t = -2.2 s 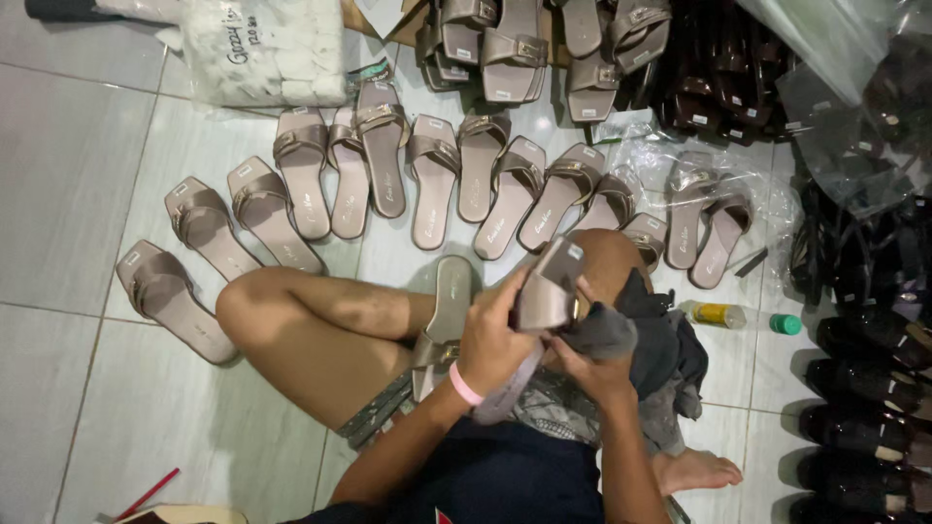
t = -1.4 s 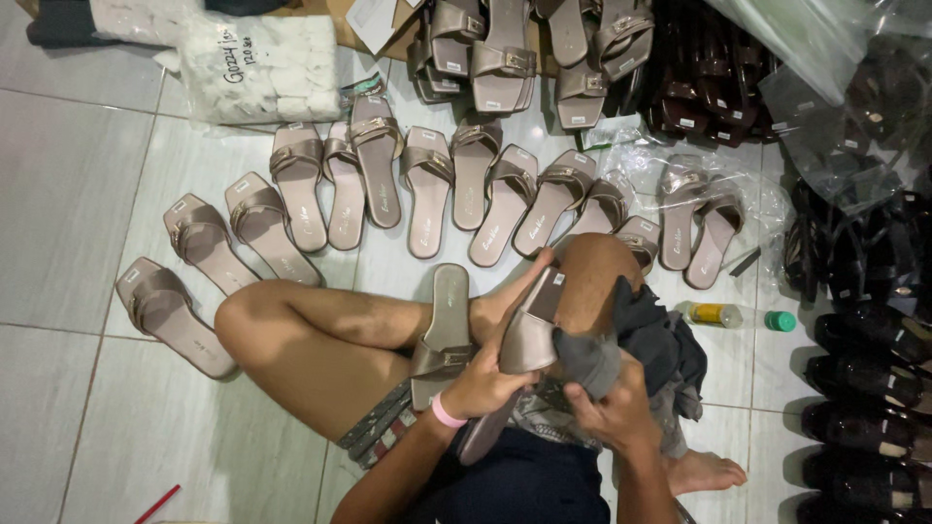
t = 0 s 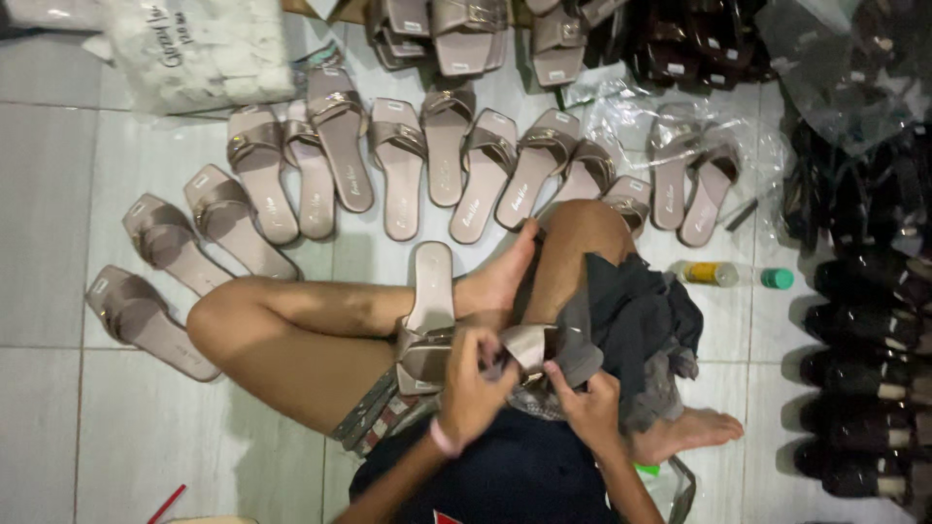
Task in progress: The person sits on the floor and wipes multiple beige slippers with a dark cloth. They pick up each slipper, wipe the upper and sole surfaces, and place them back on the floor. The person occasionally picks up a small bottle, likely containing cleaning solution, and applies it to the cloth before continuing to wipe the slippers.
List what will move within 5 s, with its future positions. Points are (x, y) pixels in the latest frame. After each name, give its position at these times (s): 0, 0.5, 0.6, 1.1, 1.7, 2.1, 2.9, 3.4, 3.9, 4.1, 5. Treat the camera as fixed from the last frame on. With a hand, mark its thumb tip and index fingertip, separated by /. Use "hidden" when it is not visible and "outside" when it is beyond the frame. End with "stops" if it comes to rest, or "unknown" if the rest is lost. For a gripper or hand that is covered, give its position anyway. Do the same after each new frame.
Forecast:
beige slipper with buckle: (521, 349) (513, 326) (509, 319) (509, 313) (513, 317) (509, 326) (509, 354) (514, 342) (542, 346) (535, 348) (467, 349)
dark grey cloth: (635, 327) (640, 318) (638, 318) (633, 315) (638, 324) (640, 321) (647, 322) (638, 331) (677, 339) (668, 334) (670, 342)
small bottle with yellow label: (708, 274) (708, 274) (708, 274) (708, 274) (708, 274) (708, 274) (708, 274) (708, 274) (708, 274) (708, 274) (826, 326)
left hand: (510, 365)/(493, 350) (513, 334)/(567, 324) (517, 337)/(563, 325) (546, 348)/(566, 312) (542, 349)/(560, 306) (556, 355)/(562, 318) (542, 373)/(552, 358) (561, 365)/(566, 326) (574, 396)/(582, 318) (571, 400)/(580, 320) (540, 391)/(545, 315)
right hand: (549, 366)/(560, 366) (589, 371)/(591, 363) (596, 365)/(604, 356) (582, 358)/(588, 353) (568, 371)/(574, 370) (569, 367)/(571, 370) (578, 382)/(587, 398) (597, 395)/(610, 403) (746, 285)/(797, 279) (733, 279)/(768, 282) (835, 341)/(811, 290)

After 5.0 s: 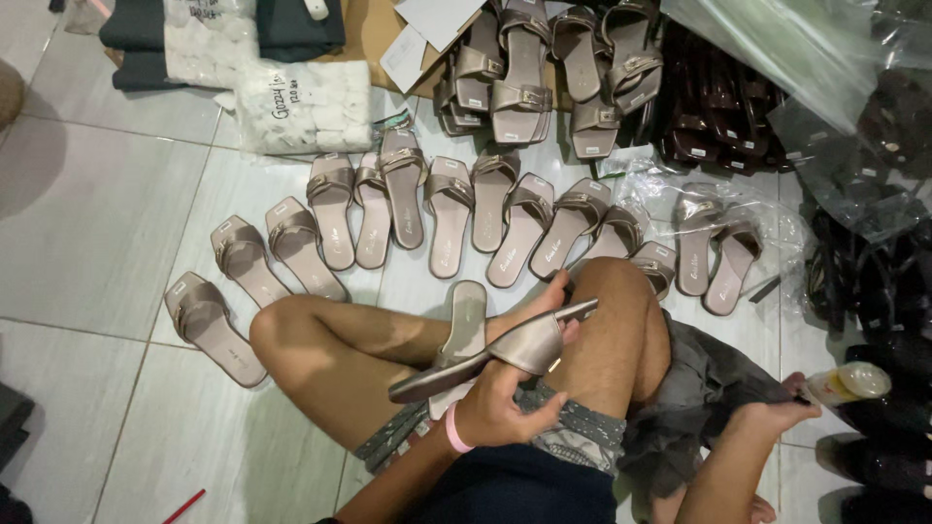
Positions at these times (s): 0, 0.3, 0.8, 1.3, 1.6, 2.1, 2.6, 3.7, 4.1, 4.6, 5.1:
beige slipper with buckle: (498, 352) (491, 353) (491, 359) (507, 366) (507, 367) (511, 365) (530, 350) (543, 338) (533, 340) (521, 366) (525, 352)
dark grey cloth: (693, 400) (700, 396) (692, 399) (655, 382) (650, 376) (650, 375) (649, 372) (651, 378) (650, 377) (645, 384) (647, 365)
small bottle with yellow label: (848, 384) (799, 348) (735, 335) stops
left hand: (561, 399)/(570, 326) (554, 393)/(563, 323) (566, 383)/(563, 324) (573, 392)/(572, 332) (585, 396)/(569, 317) (565, 400)/(567, 330) (513, 399)/(557, 321) (442, 334)/(538, 302) (423, 343)/(517, 298) (497, 359)/(525, 341) (499, 398)/(510, 355)
right hand: (865, 410)/(837, 356) (878, 384)/(864, 383) (771, 375)/(777, 382) (573, 391)/(585, 381) (571, 414)/(593, 411) (567, 406)/(583, 392) (567, 421)/(580, 406) (547, 431)/(571, 417) (560, 439)/(585, 423) (547, 406)/(535, 395) (556, 353)/(568, 350)

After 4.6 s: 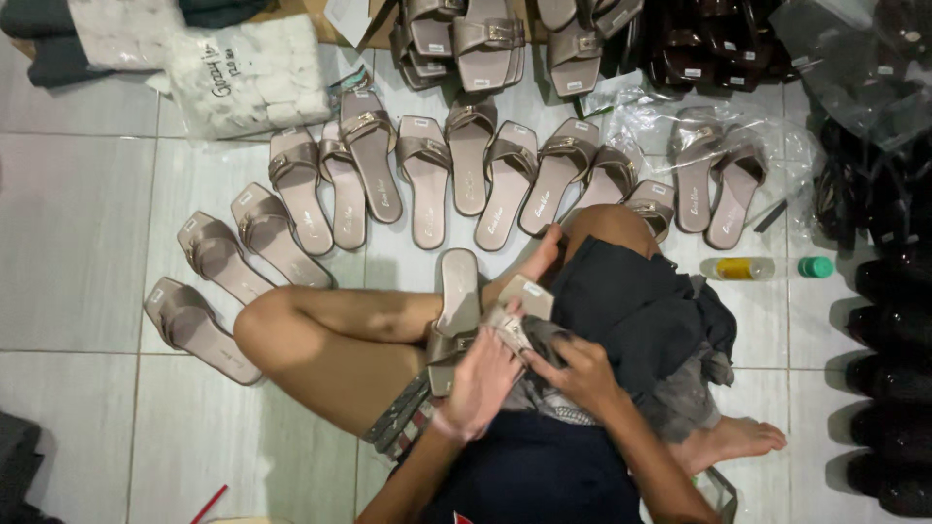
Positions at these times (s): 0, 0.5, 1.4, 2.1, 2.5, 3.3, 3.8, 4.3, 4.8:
beige slipper with buckle: (510, 327) (516, 308) (526, 279) (516, 273) (527, 280) (487, 308) (499, 333) (508, 343) (506, 321)
dark grey cloth: (644, 327) (644, 308) (642, 312) (642, 326) (646, 317) (646, 307) (646, 306) (639, 298) (641, 306)
left hand: (482, 325)/(513, 299) (495, 358)/(501, 314) (443, 326)/(519, 285) (419, 320)/(502, 274) (513, 353)/(498, 307) (492, 340)/(488, 320) (497, 361)/(483, 318) (496, 377)/(489, 315) (484, 360)/(472, 315)
right hand: (544, 361)/(530, 352) (548, 307)/(561, 301) (572, 319)/(575, 305) (550, 414)/(549, 402) (543, 342)/(559, 333) (559, 327)/(578, 325) (553, 325)/(569, 303) (560, 300)/(557, 285) (571, 337)/(570, 319)

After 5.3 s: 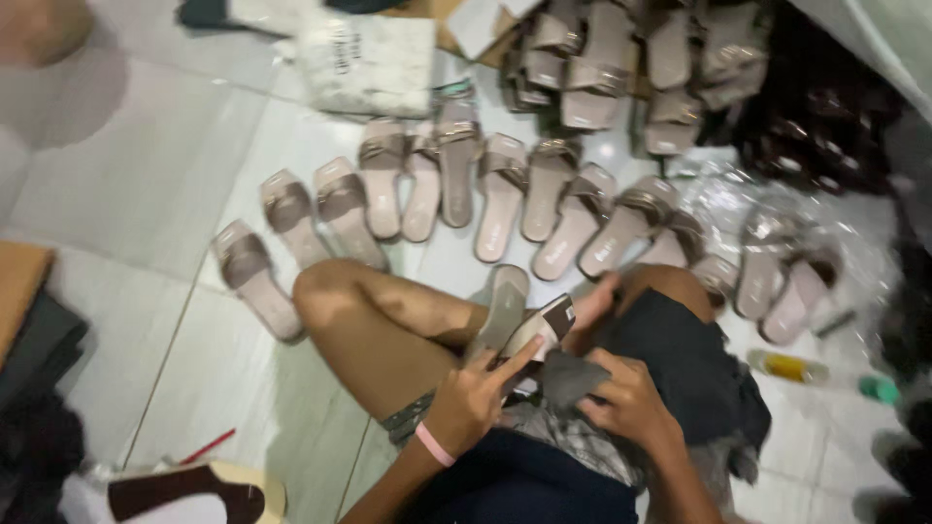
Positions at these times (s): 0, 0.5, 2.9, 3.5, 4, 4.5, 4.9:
beige slipper with buckle: (533, 338) (223, 377) (181, 329) (561, 266) (542, 260) stops
beige slipper with buckle: (498, 313) (498, 313) (498, 313) (498, 313) (502, 391) (506, 379) (530, 384)
dark grey cloth: (670, 371) (637, 313) (730, 410) (746, 446) (726, 451) (728, 438) (691, 394)
small bottle with yellow label: (789, 368) hidden hidden (872, 425) (788, 395) stops
left hand: (494, 385)/(532, 338) (233, 363)/(199, 354) (266, 351)/(223, 370) (550, 301)/(525, 265) (485, 360)/(480, 334) (488, 352)/(488, 321) (515, 356)/(523, 321)
right hand: (582, 397)/(587, 382) (602, 315)/(602, 301) (831, 372)/(865, 412) outside (838, 412)/(870, 425) (774, 425)/(790, 425) (598, 397)/(608, 387)

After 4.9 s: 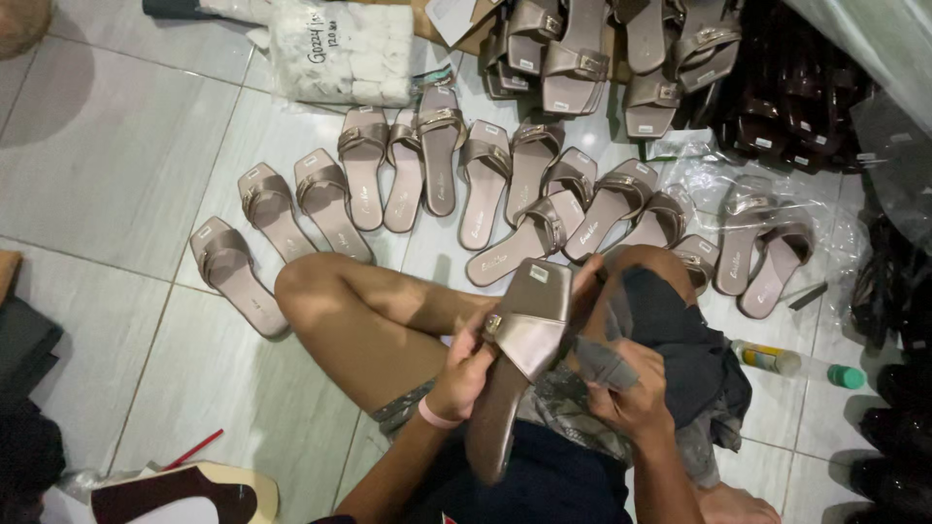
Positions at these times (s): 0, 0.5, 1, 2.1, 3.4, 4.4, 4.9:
beige slipper with buckle: (517, 361) (527, 358) (544, 352) (532, 344) (537, 267) (551, 256) (544, 252)
dark grey cloth: (673, 357) (660, 350) (660, 343) (658, 351) (692, 378) (703, 361) (683, 342)
left hand: (501, 335)/(507, 300) (510, 333)/(507, 292) (545, 358)/(547, 292) (529, 360)/(535, 303) (513, 248)/(534, 223) (511, 245)/(545, 216) (502, 213)/(544, 209)
right hand: (584, 367)/(593, 357) (565, 368)/(585, 358) (598, 346)/(603, 328) (595, 410)/(615, 402) (575, 305)/(590, 302) (554, 282)/(568, 285) (544, 326)/(551, 320)

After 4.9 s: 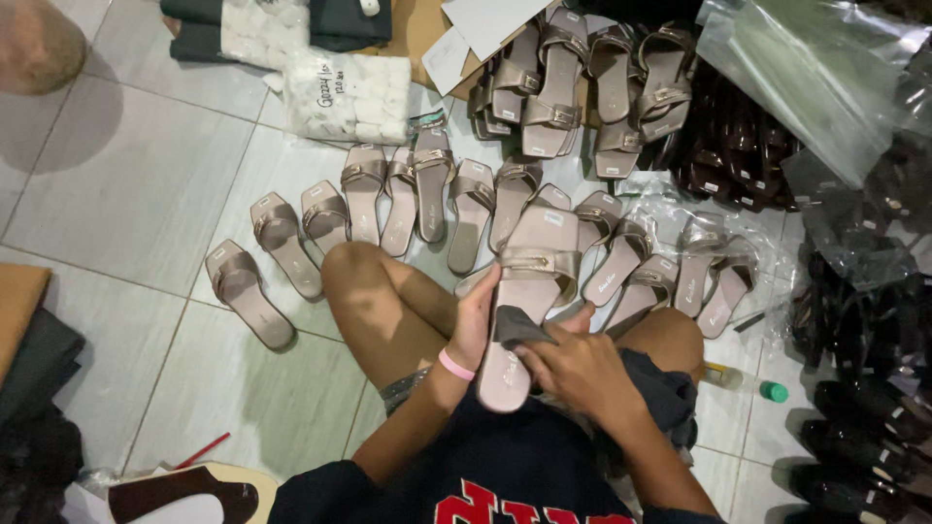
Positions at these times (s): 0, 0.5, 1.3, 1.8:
beige slipper with buckle: (527, 303) (507, 296) (510, 351) (472, 373)
dark grey cloth: (648, 390) (633, 390) (584, 318) (530, 306)
left hand: (491, 267)/(528, 265) (462, 268)/(510, 270) (479, 322)/(525, 324) (484, 383)/(471, 320)
right hand: (525, 370)/(532, 365) (549, 404)/(571, 398) (591, 338)/(603, 336) (541, 319)/(552, 314)

